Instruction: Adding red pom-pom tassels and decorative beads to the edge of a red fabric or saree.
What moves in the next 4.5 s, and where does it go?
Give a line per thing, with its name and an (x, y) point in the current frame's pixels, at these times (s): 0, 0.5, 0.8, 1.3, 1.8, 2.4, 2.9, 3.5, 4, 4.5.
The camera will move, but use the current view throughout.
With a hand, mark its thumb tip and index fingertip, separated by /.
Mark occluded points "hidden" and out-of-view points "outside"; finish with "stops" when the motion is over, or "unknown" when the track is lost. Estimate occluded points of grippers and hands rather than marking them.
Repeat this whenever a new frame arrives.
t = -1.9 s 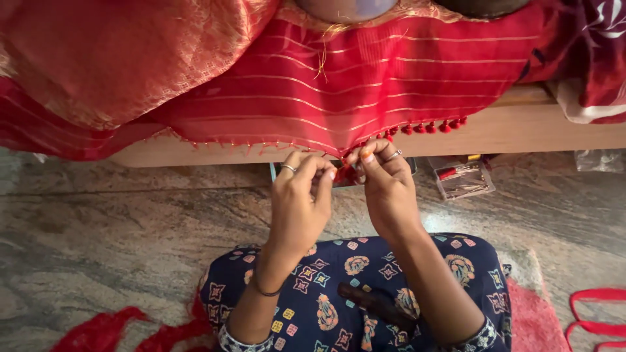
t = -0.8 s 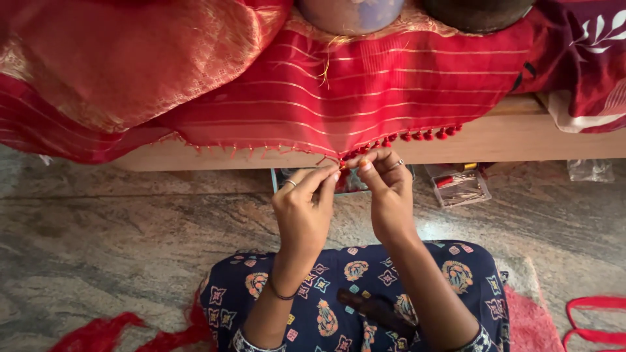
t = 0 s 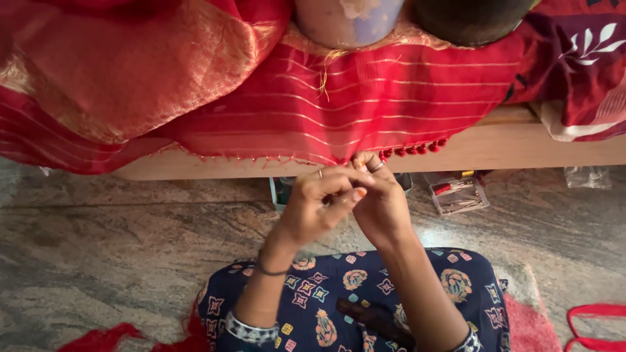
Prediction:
large black-handled scissors: hidden hidden hidden hidden hidden (388, 259) (383, 251) (399, 254) (437, 208) (424, 200)
red striped saree with tassels: (323, 108) (325, 104) (329, 98) (335, 95) stops
needle with short red thread tuft: (343, 188) (344, 190) (339, 181) (340, 170) (329, 173) hidden hidden hidden hidden (326, 197)
left hand: (354, 183)/(346, 189) (346, 170)/(339, 177) (322, 168)/(329, 164) (352, 173)/(330, 173) (319, 171)/(321, 170) (307, 175)/(313, 178) (311, 177)/(312, 184) (315, 151)/(307, 143) (325, 161)/(331, 162) (323, 176)/(334, 174)
right hand: (362, 167)/(360, 162) (356, 165)/(357, 166) (355, 170)/(354, 170) (391, 305)/(399, 305) outside (406, 295)/(414, 303) (397, 283)/(400, 292) (406, 289)/(423, 302) (440, 247)/(462, 240) (429, 238)/(450, 218)

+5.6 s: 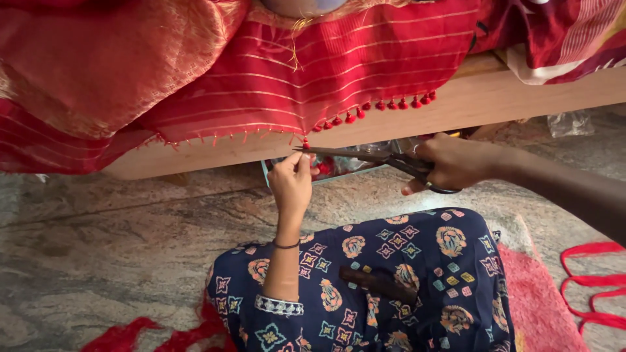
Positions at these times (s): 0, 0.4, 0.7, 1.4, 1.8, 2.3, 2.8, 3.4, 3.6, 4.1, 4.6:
large black-handled scissors: (386, 157) (386, 160) (386, 159) (407, 340) stops
red striped saree with tassels: (297, 78) (297, 78) (297, 78) (297, 78) (297, 78) (297, 78) (313, 68) (308, 71) (311, 71) (308, 78) (319, 78)
needle with short red thread tuft: (308, 173) (309, 171) (307, 172) (302, 174) (326, 202) (428, 250) (531, 298) hidden hidden hidden hidden
left hand: (305, 154)/(311, 158) (304, 157)/(314, 158) (304, 152)/(310, 156) (296, 160)/(306, 161) (298, 176)/(304, 174) (296, 140)/(292, 138) (309, 130)/(308, 130) (306, 127)/(307, 121) (309, 127)/(311, 122) (307, 126)/(308, 128) (315, 129)/(325, 125)
right hand: (404, 194)/(423, 176) (403, 195)/(429, 177) (407, 193)/(432, 176) (363, 258)/(366, 250) (342, 219)/(347, 228) (535, 290)/(533, 296) (532, 214)/(540, 204) (469, 164)/(479, 160) (477, 127)/(488, 121) (461, 93)/(463, 95) (495, 85)/(497, 86)

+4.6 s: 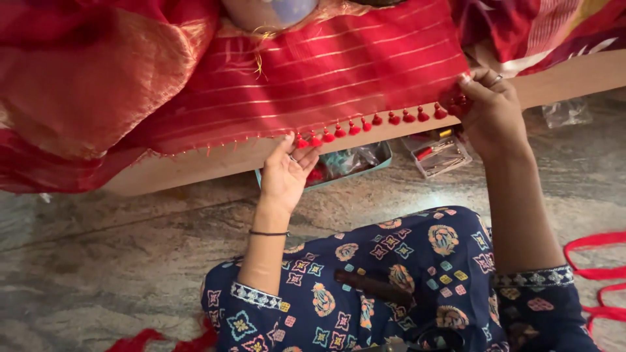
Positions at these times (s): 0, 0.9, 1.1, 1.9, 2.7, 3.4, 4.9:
red striped saree with tassels: (279, 88) (283, 84) (284, 84) (285, 83) (283, 86) (282, 85) (266, 56)
left hand: (289, 139)/(299, 134) (291, 131)/(297, 125) (300, 137)/(306, 127) (261, 129)/(299, 108) (300, 135)/(302, 137) (299, 134)/(298, 140) (276, 149)/(299, 134)
right hand: (466, 79)/(468, 80) (476, 65)/(481, 67) (473, 68)/(476, 70) (460, 82)/(458, 84) (471, 76)/(470, 79) (470, 76)/(472, 77) (517, 207)/(515, 204)

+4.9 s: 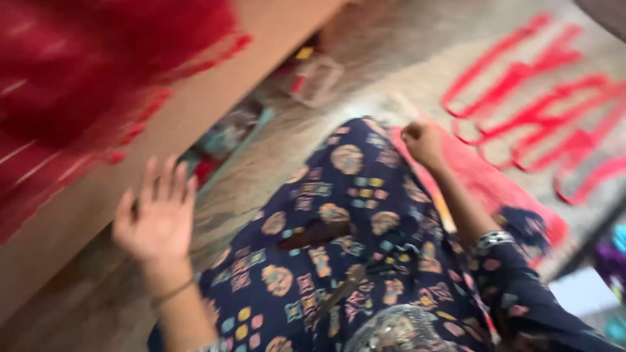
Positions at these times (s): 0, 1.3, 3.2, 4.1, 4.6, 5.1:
long red thread skein: hidden (406, 194) (208, 288) (204, 306) (204, 301) (192, 297)
left hand: (125, 195)/(151, 164) (423, 206)/(414, 191) unknown
right hand: (406, 133)/(404, 132) (420, 179)/(415, 177) (267, 240)/(269, 240) (298, 238)/(294, 241) (291, 210)/(289, 212) (317, 113)/(319, 112)

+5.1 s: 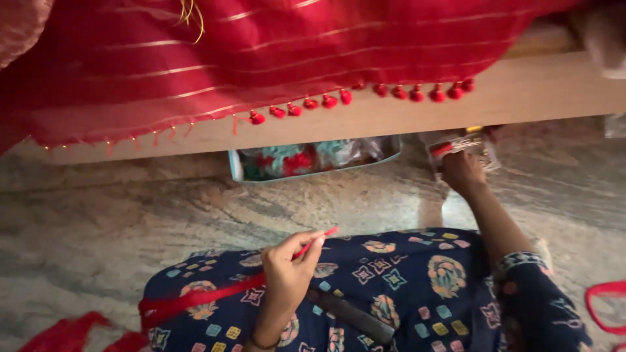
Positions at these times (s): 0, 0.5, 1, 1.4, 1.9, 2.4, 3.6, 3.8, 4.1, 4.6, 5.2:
long red thread skein: (230, 290) (231, 282) (229, 282) (222, 302) (213, 328) (212, 338) (207, 342) (211, 335) (208, 336) (210, 328) (204, 333)
thin metal needle: hidden hidden hidden (349, 251) (366, 288) (361, 304) (317, 290) (303, 286) (322, 319) stops
left hand: (320, 237)/(318, 231) (318, 222)/(321, 219) (319, 227)/(322, 221) (319, 261)/(324, 256) (319, 290)/(323, 282) (317, 296)/(321, 290) (293, 284)/(306, 288) (287, 274)/(301, 275) (302, 276)/(311, 279) (279, 262)/(310, 270) (319, 323)/(311, 293)
right hand: (448, 167)/(451, 167) (457, 156)/(458, 155) (447, 185)/(449, 176) (361, 260)/(357, 252) (356, 288)/(364, 292) (354, 301)/(356, 308) (329, 302)/(326, 304) (314, 307)/(311, 295) (314, 295)/(305, 278) (321, 289)/(321, 286) (324, 286)/(321, 291)

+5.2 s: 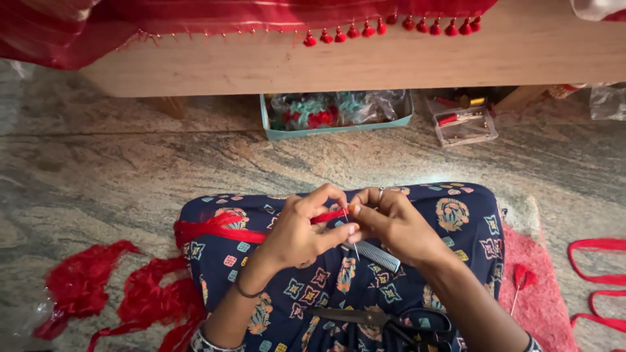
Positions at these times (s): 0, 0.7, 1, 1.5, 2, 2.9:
long red thread skein: (254, 237) (259, 233) (256, 231) (261, 228) (257, 222) (393, 108)
thin metal needle: (351, 235) (360, 236) (364, 236) (368, 224) (352, 193) (422, 37)
left hand: (353, 226)/(347, 204) (347, 189)/(343, 193) (361, 213)/(343, 195) (360, 200)/(348, 185) (350, 171)/(348, 167) (298, 126)/(293, 121)
right hand: (354, 208)/(350, 214) (357, 196)/(352, 194) (356, 200)/(353, 200) (371, 179)/(368, 180) (362, 197)/(362, 218) (435, 49)/(451, 72)

